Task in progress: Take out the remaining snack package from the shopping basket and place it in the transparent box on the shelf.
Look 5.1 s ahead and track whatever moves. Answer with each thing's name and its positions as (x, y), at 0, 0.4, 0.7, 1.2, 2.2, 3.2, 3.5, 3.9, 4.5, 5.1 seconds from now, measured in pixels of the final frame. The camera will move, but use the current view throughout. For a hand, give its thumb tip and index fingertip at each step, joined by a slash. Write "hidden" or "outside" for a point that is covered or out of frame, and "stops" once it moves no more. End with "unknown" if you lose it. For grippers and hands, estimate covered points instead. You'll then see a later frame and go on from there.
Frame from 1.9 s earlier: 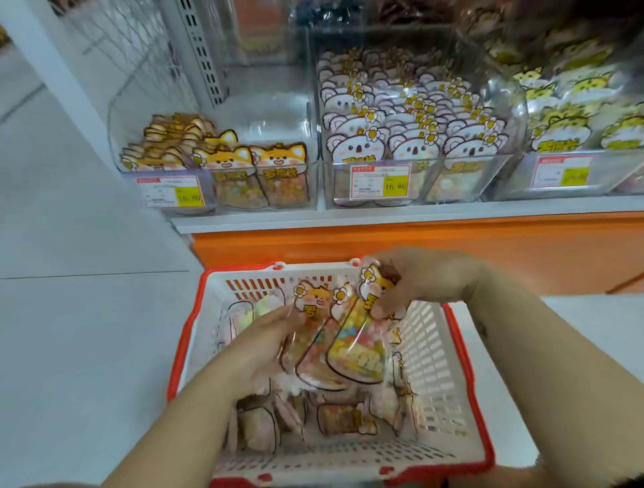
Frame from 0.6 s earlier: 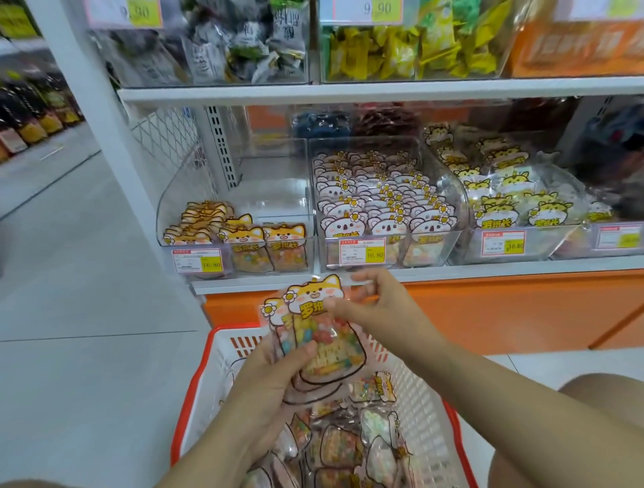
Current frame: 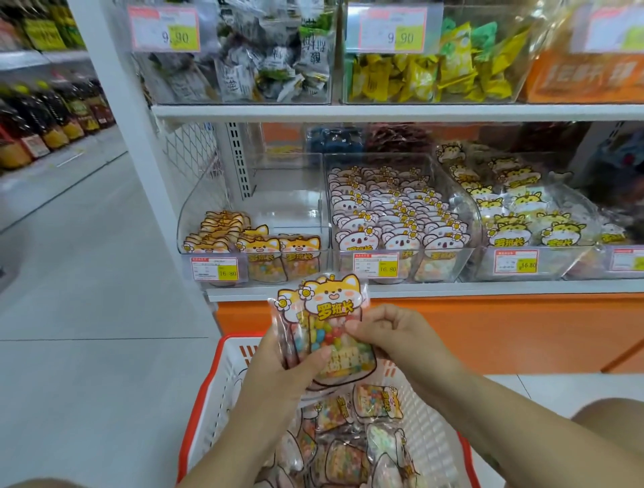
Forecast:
bunch of fox candy packets: (330, 332) (329, 328) (322, 339) (322, 319) (193, 190) (226, 204) (228, 206) (222, 217) stops
left hand: (327, 357)/(316, 330) (338, 348)/(298, 306) (344, 349)/(311, 309) (342, 350)/(307, 270) (226, 222)/(197, 182) (226, 252)/(230, 241) (232, 257)/(230, 241) (235, 260)/(225, 235) (227, 255)/(225, 236) (269, 390)/(285, 370)
right hand: (342, 330)/(357, 334) (342, 316)/(336, 329) (333, 325)/(345, 336) (321, 322)/(327, 288) (240, 215)/(216, 187) (244, 221)/(243, 207) (239, 220)/(245, 202) (237, 203)/(253, 217) (235, 201)/(247, 203) (334, 362)/(328, 360)

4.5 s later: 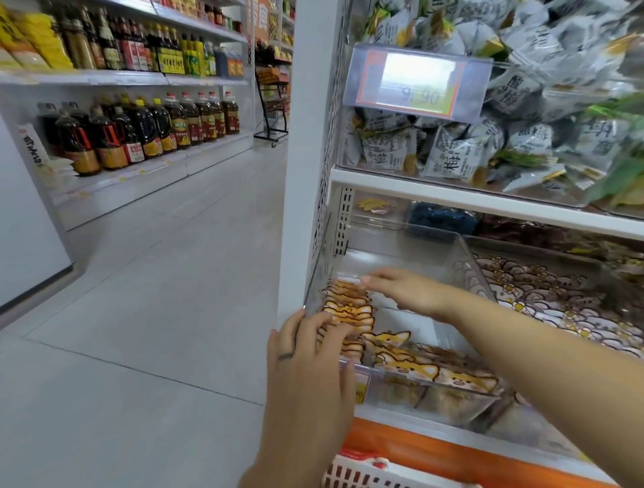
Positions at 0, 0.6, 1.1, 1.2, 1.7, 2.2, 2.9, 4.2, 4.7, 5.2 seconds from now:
left hand: (350, 365)/(353, 337) outside outside outside outside outside outside outside outside outside
right hand: (359, 281)/(361, 279) outside outside outside outside outside outside outside outside outside

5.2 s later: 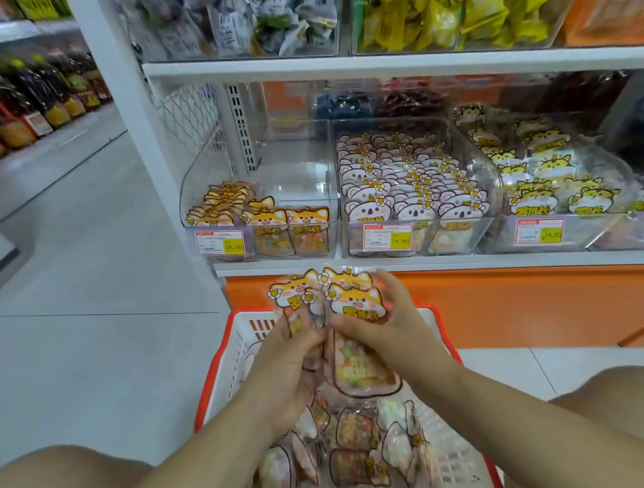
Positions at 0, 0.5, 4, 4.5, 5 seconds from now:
bunch of fox candy packets: (344, 330) (346, 330) (245, 167) (246, 172) (236, 169)
right hand: (331, 323)/(367, 272) (357, 307)/(346, 309) (260, 182)/(255, 169) (251, 180)/(254, 166) (235, 170)/(248, 171)

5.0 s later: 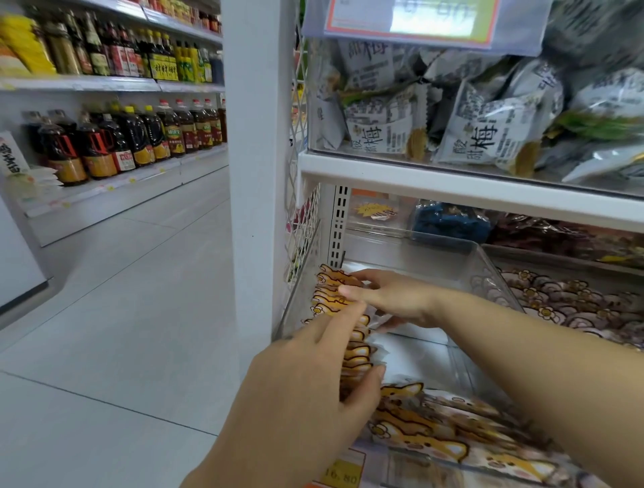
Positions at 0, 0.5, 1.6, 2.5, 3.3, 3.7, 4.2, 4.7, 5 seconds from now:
left hand: (387, 370)/(372, 300) (381, 368)/(374, 315) outside outside outside outside outside outside outside
right hand: (338, 289)/(343, 282) (329, 287)/(339, 286) outside outside outside outside outside outside outside

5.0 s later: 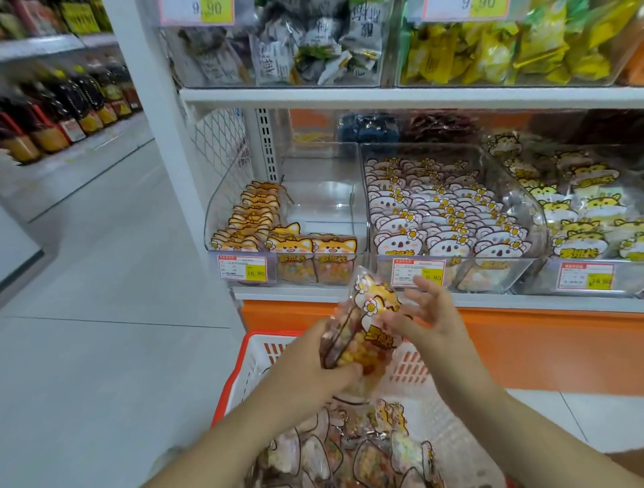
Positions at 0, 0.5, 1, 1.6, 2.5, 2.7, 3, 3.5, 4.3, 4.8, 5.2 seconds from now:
bunch of fox candy packets: (362, 334) (324, 297) (346, 174) (313, 204) (310, 201) (316, 180) (308, 202) (308, 216) (302, 227) (294, 231) (301, 235)
left hand: (363, 368)/(358, 335) (307, 327)/(308, 286) (295, 224)/(297, 216) (303, 236)/(299, 240) (281, 213)/(290, 214) (263, 218)/(276, 212) (283, 222)/(292, 220) (289, 231)/(299, 231) (293, 226)/(297, 217) (296, 212)/(296, 183) (293, 228)/(302, 223)
right hand: (379, 314)/(402, 284) (323, 337)/(305, 288) (340, 184)/(338, 159) (315, 206)/(315, 198) (308, 203)/(321, 197) (307, 181)/(325, 176) (309, 206)/(317, 200) (319, 220)/(314, 212) (301, 234)/(294, 227) (280, 235)/(293, 234) (346, 212)/(332, 212)

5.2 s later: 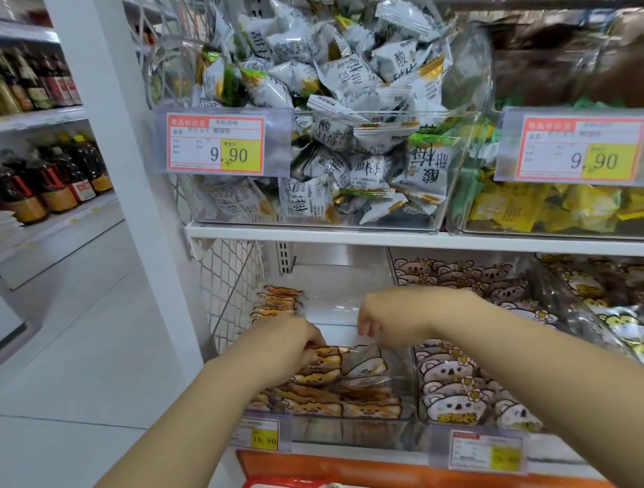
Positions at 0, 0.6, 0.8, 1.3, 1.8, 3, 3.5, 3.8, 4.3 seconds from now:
single fox candy packet: (364, 362) (364, 358) (366, 353) (371, 310) (382, 286) (330, 351) (318, 354) stops
left hand: (314, 356)/(323, 345) (299, 356)/(328, 341) (286, 355)/(330, 342) (287, 355)/(335, 345) (286, 353)/(338, 347) (315, 344)/(321, 340) (306, 360)/(302, 357) (303, 366)/(307, 371) (309, 370)/(309, 370)
right hand: (380, 342)/(360, 335) (394, 355)/(393, 355) (390, 338)/(400, 333) (393, 278)/(396, 276) (417, 282)/(421, 285) (311, 343)/(316, 364) (310, 330)/(318, 344) (321, 369)/(305, 338) (330, 375)/(305, 327)

